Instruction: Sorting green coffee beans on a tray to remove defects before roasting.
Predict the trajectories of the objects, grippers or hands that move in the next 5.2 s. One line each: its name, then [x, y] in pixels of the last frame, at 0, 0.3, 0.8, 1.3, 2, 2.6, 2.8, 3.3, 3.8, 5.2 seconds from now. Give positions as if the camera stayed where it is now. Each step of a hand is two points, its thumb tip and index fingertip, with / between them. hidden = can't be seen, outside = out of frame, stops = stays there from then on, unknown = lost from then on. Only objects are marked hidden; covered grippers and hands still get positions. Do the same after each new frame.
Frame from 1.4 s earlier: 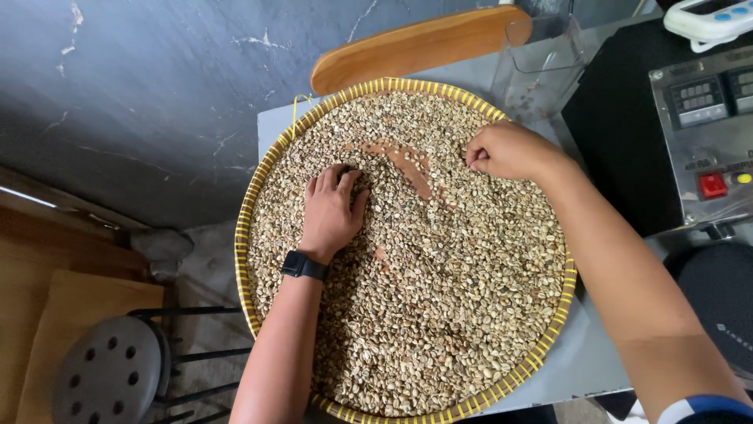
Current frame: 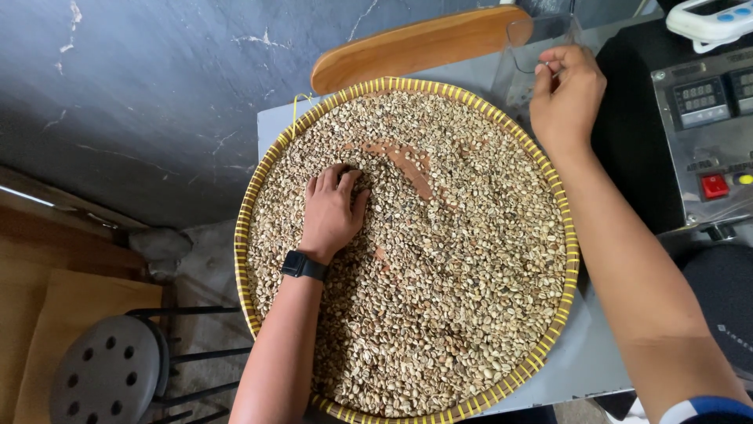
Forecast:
right hand: [546, 68]/[542, 61] [542, 71]/[537, 64] [474, 144]/[466, 145] [467, 154]/[467, 153] [468, 126]/[467, 122] [535, 74]/[534, 65] [482, 126]/[480, 125] [494, 167]/[490, 166] [498, 163]/[492, 165] [549, 67]/[543, 64]

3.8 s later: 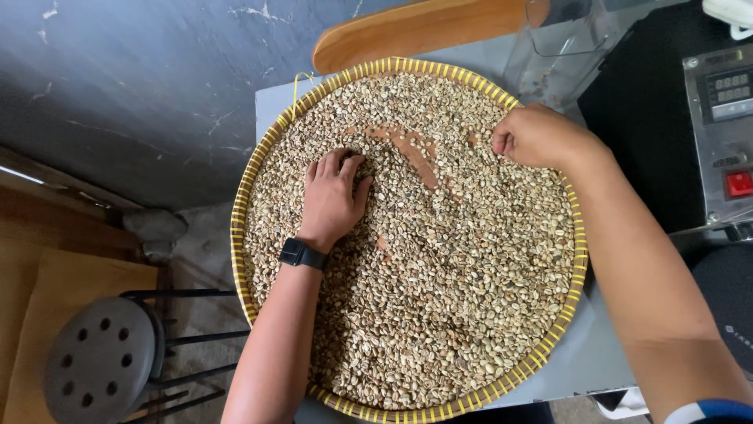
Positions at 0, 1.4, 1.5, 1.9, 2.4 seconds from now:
right hand: [508, 152]/[501, 155] [569, 51]/[563, 48] [572, 52]/[572, 46] [548, 65]/[539, 60] [491, 166]/[482, 164]

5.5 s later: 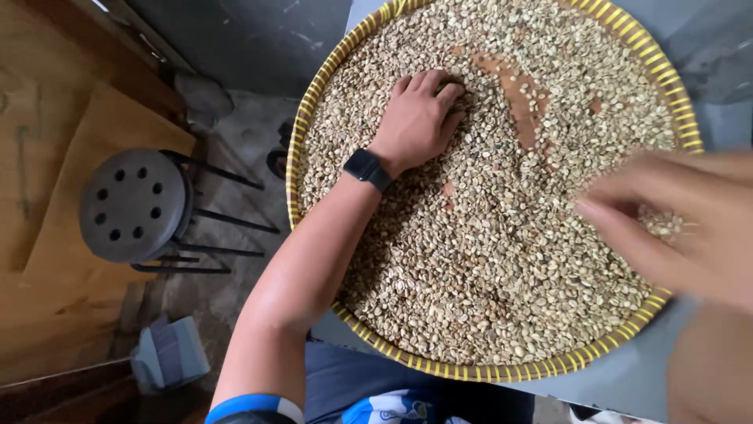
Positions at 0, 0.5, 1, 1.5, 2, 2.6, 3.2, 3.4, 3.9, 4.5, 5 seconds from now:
green coffee beans: [492, 177] [492, 177] [492, 177] [492, 177] [492, 177] [482, 177] [475, 179] stops
left hand: [464, 113]/[461, 87] [463, 113]/[462, 90] [464, 111]/[464, 88] [464, 112]/[464, 86] [469, 118]/[469, 101] [522, 314]/[583, 244] [513, 185]/[524, 166] [471, 133]/[481, 125] [431, 91]/[464, 72] [510, 167]/[519, 97] [535, 325]/[597, 280]
right hand: [584, 207]/[588, 215] [501, 176]/[491, 164] [668, 41]/[655, 40] outside [566, 120]/[553, 114] [577, 104]/[574, 90] [583, 102]/[578, 93] [584, 103]/[580, 95] [585, 101]/[578, 95] [582, 103]/[575, 96] [579, 104]/[573, 99]

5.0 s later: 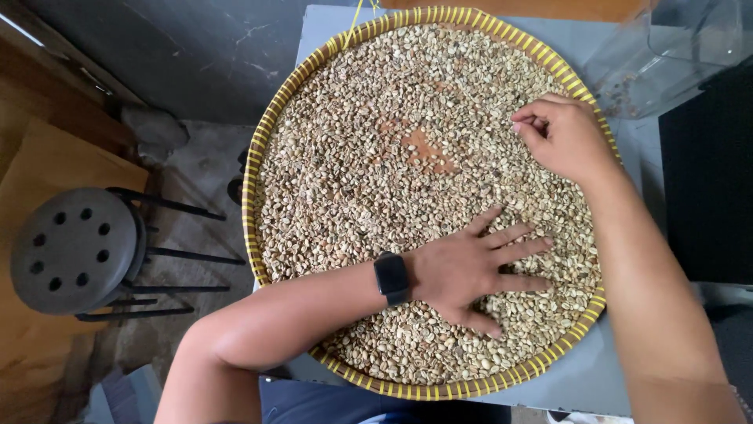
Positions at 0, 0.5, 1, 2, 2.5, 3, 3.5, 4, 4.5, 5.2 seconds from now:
left hand: [499, 337]/[550, 288] [448, 166]/[451, 117] [403, 118]/[398, 123] [518, 329]/[554, 249] [462, 183]/[471, 138] [382, 106]/[380, 72] [387, 111]/[368, 82] [380, 104]/[372, 86] [381, 112]/[372, 86] [383, 115]/[373, 85]
right hand: [518, 126]/[513, 121] [523, 125]/[515, 120] [522, 124]/[517, 121] [519, 127]/[515, 119] [524, 123]/[518, 118] [496, 135]/[519, 92] [393, 230]/[394, 169] [347, 246]/[349, 213] [418, 132]/[431, 98] [477, 163]/[522, 119]

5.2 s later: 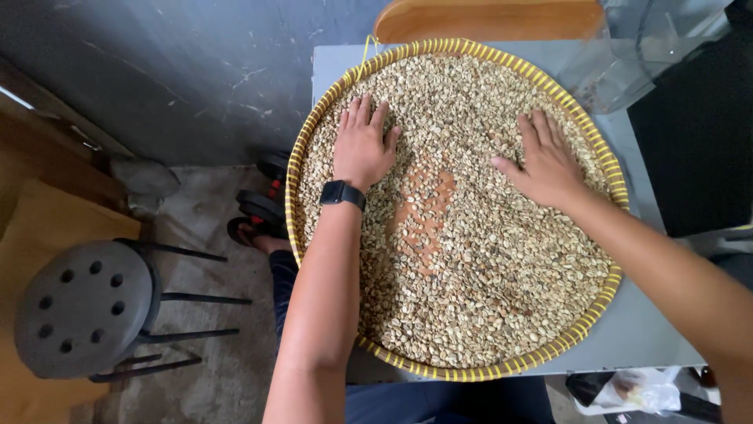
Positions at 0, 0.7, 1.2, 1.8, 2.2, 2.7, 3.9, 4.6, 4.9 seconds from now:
left hand: [399, 129]/[385, 106] [395, 128]/[385, 107] [387, 117]/[385, 105] [393, 127]/[386, 107] [393, 128]/[386, 108] [394, 128]/[387, 107] [540, 249]/[532, 189] [530, 231]/[539, 205] [461, 160]/[451, 127]
right hand: [490, 160]/[520, 119] [421, 282]/[402, 223] [401, 231]/[385, 183] [452, 158]/[452, 122] [505, 191]/[494, 167] [425, 165]/[439, 122] [542, 162]/[523, 151] [536, 150]/[526, 149] [531, 150]/[524, 150]

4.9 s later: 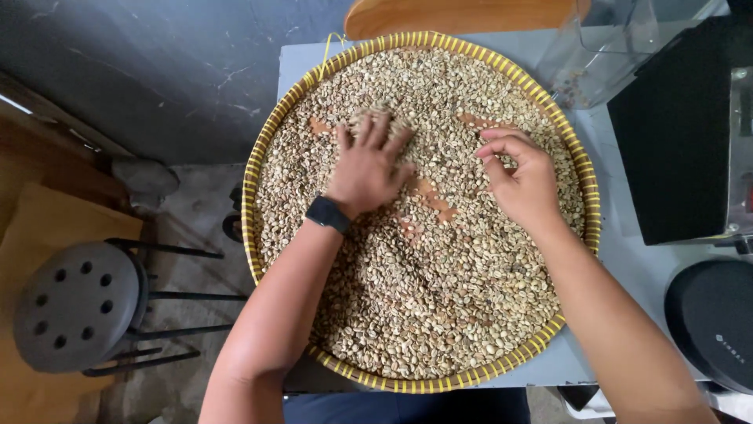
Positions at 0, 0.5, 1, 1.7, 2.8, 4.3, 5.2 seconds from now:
left hand: [419, 164]/[411, 129] [376, 145]/[366, 133] [377, 134]/[352, 106] [502, 284]/[507, 227] [378, 146]/[364, 104] [454, 262]/[458, 212] [450, 190]/[425, 116]

